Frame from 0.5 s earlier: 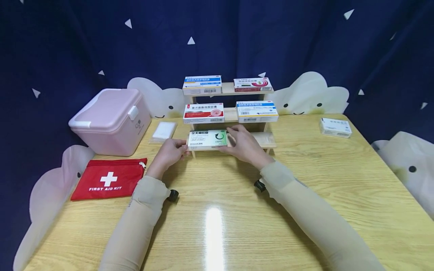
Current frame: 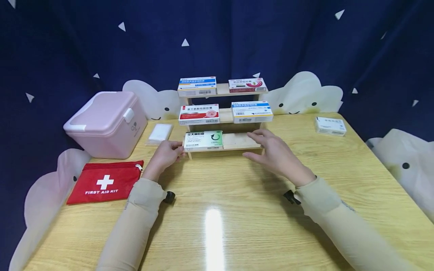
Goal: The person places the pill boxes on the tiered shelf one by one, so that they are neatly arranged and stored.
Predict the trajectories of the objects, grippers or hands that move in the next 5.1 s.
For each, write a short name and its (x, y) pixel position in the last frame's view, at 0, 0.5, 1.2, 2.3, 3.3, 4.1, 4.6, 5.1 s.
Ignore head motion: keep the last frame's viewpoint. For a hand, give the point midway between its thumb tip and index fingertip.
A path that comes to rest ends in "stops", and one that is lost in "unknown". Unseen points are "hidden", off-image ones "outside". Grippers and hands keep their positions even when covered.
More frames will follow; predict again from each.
small white pill box with dark blue print: (330, 126) (330, 126) (330, 126) (331, 125) (330, 130) (318, 156) (301, 173) (289, 181)
right hand: (248, 144) (296, 144) (341, 137) (338, 125) (337, 131) (324, 156) (308, 174) (295, 181)

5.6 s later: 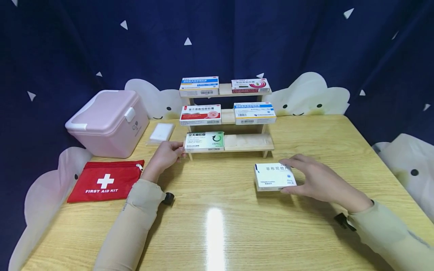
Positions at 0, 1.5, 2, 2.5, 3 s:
small white pill box with dark blue print: (275, 176) (256, 139) stops
right hand: (283, 177) (266, 139) stops

